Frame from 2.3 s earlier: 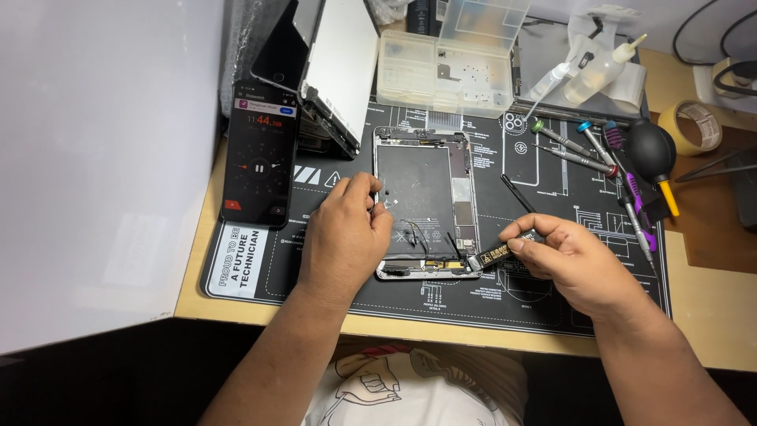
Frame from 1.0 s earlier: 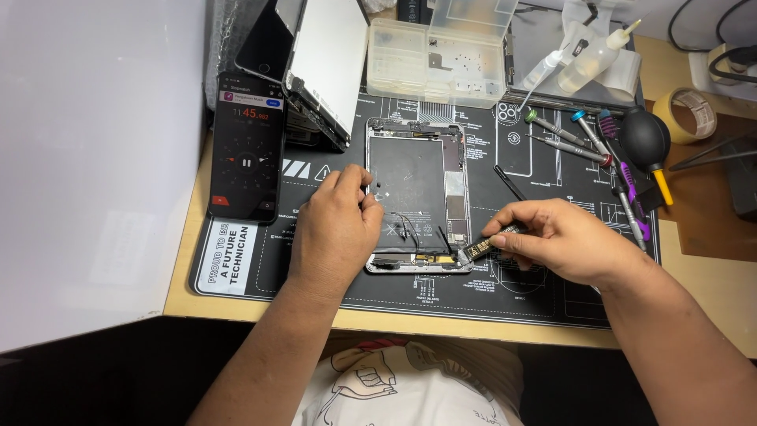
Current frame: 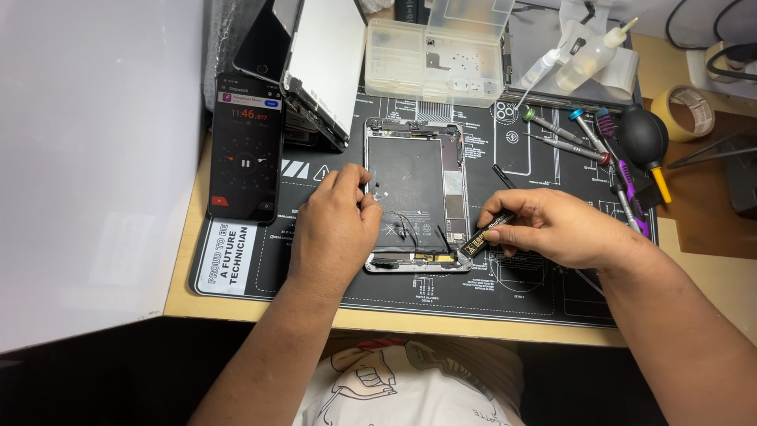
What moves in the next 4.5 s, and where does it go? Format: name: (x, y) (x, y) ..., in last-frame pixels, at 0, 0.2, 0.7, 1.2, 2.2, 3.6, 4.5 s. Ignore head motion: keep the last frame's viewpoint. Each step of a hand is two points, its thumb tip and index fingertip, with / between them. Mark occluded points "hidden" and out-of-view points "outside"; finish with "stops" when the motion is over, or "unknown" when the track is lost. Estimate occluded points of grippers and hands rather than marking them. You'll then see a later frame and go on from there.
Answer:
flat black pry tool with gold lettering: (484, 237) (482, 236) (494, 235) (568, 181) (562, 176) stops
long thin black spudger: (509, 182) (509, 182) (509, 182) (509, 182) (482, 246) (467, 251) (474, 254)
right hand: (489, 235)/(480, 233) (488, 234)/(482, 232) (500, 226)/(495, 231) (565, 190)/(567, 179) (524, 257)/(519, 252) (510, 266)/(489, 252) (522, 266)/(494, 254)

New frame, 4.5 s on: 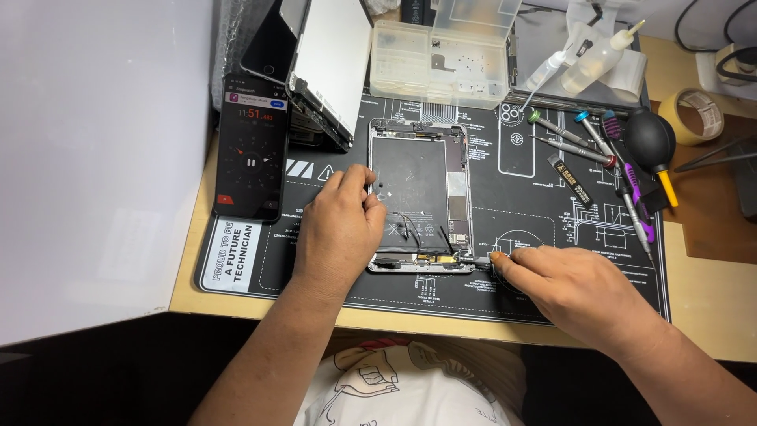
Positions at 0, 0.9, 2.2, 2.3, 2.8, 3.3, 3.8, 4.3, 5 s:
right hand: (529, 271)/(501, 258) (526, 281)/(495, 261) (519, 263)/(493, 258) (521, 265)/(489, 257) (521, 266)/(487, 254) (515, 266)/(489, 261) (506, 270)/(492, 266) (499, 272)/(482, 263) (495, 270)/(481, 263)

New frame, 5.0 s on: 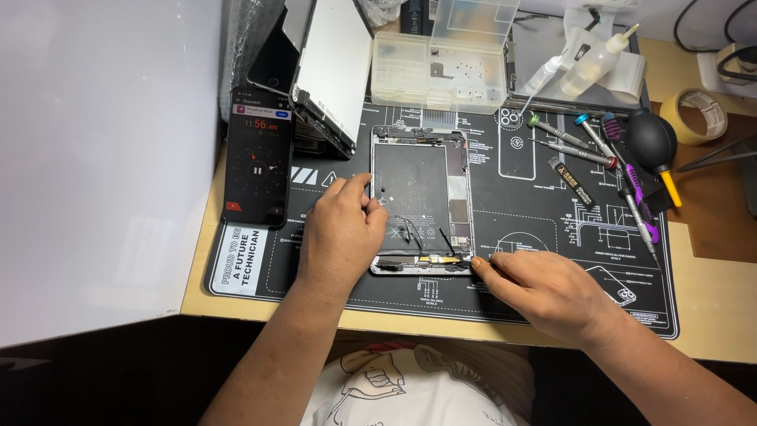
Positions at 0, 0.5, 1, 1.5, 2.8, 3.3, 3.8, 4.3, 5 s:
opened tablet chassis: (421, 201) (421, 201) (421, 201) (424, 200) (454, 204) stops
long thin black spudger: (470, 263) (481, 263) (480, 269) (483, 271) (562, 192) (579, 184) (580, 180) (587, 174) (579, 176)
left hand: (369, 201)/(367, 182) (369, 206)/(368, 177) (369, 203)/(370, 176) (371, 205)/(367, 164) (441, 262)/(432, 232) (453, 235)/(449, 233) (446, 241)/(443, 242) (442, 239)/(436, 237) (432, 260)/(456, 250)
right hand: (496, 272)/(482, 265) (516, 271)/(496, 262) (517, 286)/(490, 270) (525, 304)/(498, 274) (567, 202)/(563, 183) (584, 201)/(577, 177) (579, 201)/(565, 184) (583, 200)/(571, 182) (574, 205)/(565, 183)

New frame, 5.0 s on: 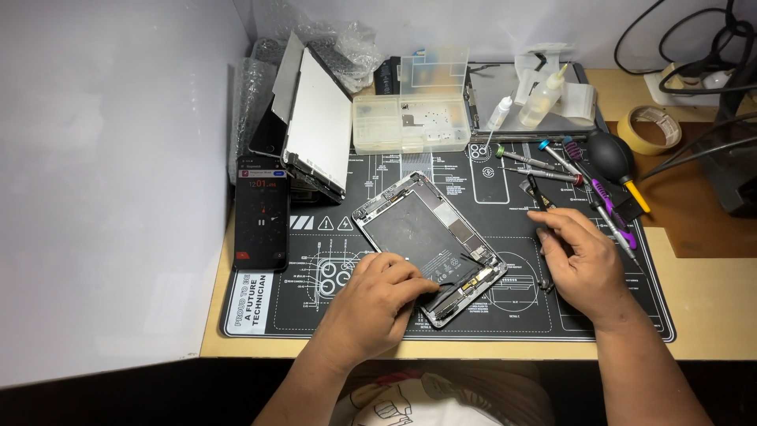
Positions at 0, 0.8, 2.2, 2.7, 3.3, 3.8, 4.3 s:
long thin black spudger: (543, 208) (530, 260) (539, 233) (534, 280) (524, 284) (546, 257) hidden
left hand: (414, 301)/(435, 289) (410, 299)/(421, 297) stops
right hand: (544, 235)/(532, 216) (547, 284)/(538, 261) (560, 253)/(543, 233) (567, 318)/(543, 284) (553, 311)/(533, 280) (568, 294)/(550, 259) (557, 227)/(563, 218)

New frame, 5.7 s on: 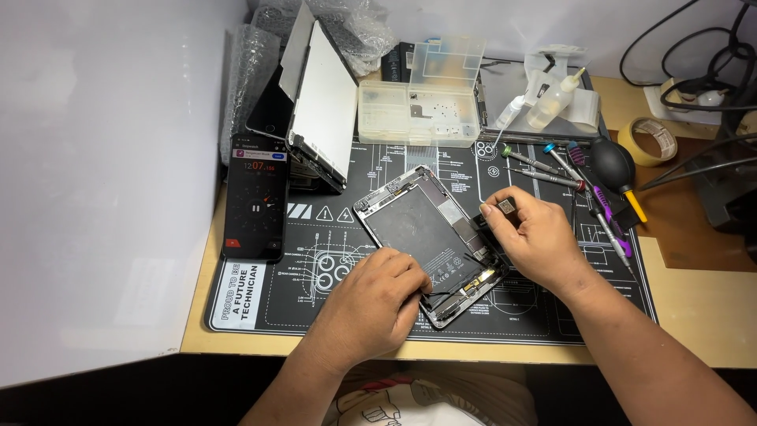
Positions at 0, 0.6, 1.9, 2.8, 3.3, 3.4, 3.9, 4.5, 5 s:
opened tablet chassis: (428, 245) (428, 245) (428, 245) (430, 256) (438, 230) stops
flat black pry tool with gold lettering: (496, 217) (481, 224) (494, 223) (523, 257) (478, 243) (474, 243) (456, 243) (448, 224) (445, 226)
left hand: (413, 294)/(423, 295) (413, 295)/(422, 295) (390, 262)/(361, 240) (383, 218)/(379, 215) (424, 173)/(425, 176) (417, 178)/(427, 174) (406, 184)/(429, 174) (411, 179)/(434, 169) (408, 182)/(436, 169)
right hand: (486, 211)/(489, 217) (472, 218)/(475, 220) (484, 215)/(489, 221) (515, 262)/(503, 259) (484, 244)/(469, 236) (482, 247)/(466, 239) (463, 245)/(449, 239) (449, 230)/(428, 219) (444, 227)/(433, 217)

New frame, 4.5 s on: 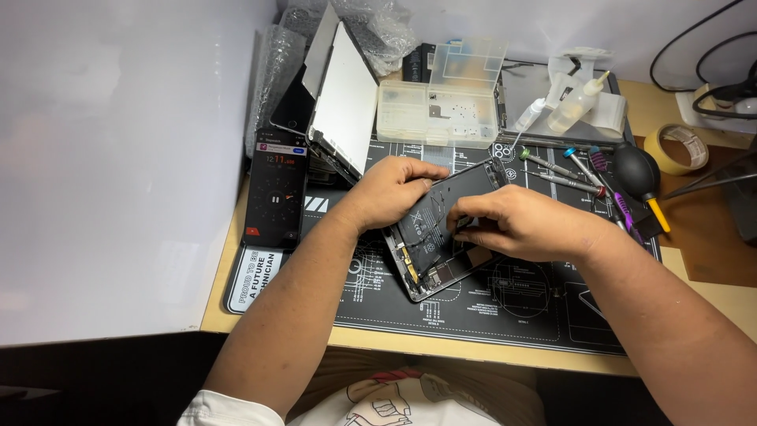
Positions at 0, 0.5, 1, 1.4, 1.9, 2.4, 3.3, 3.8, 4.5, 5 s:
flat black pry tool with gold lettering: (460, 227) (457, 229) (464, 264) (482, 276) (477, 275) (473, 279) (475, 288) stops
right hand: (461, 233)/(441, 221) (456, 230)/(446, 220) (494, 276)/(471, 272) (500, 288)/(484, 277) (494, 288)/(480, 278) (497, 294)/(478, 285) (503, 308)/(481, 302) (500, 307)/(481, 305) (488, 326)/(480, 306) (494, 312)/(480, 306)

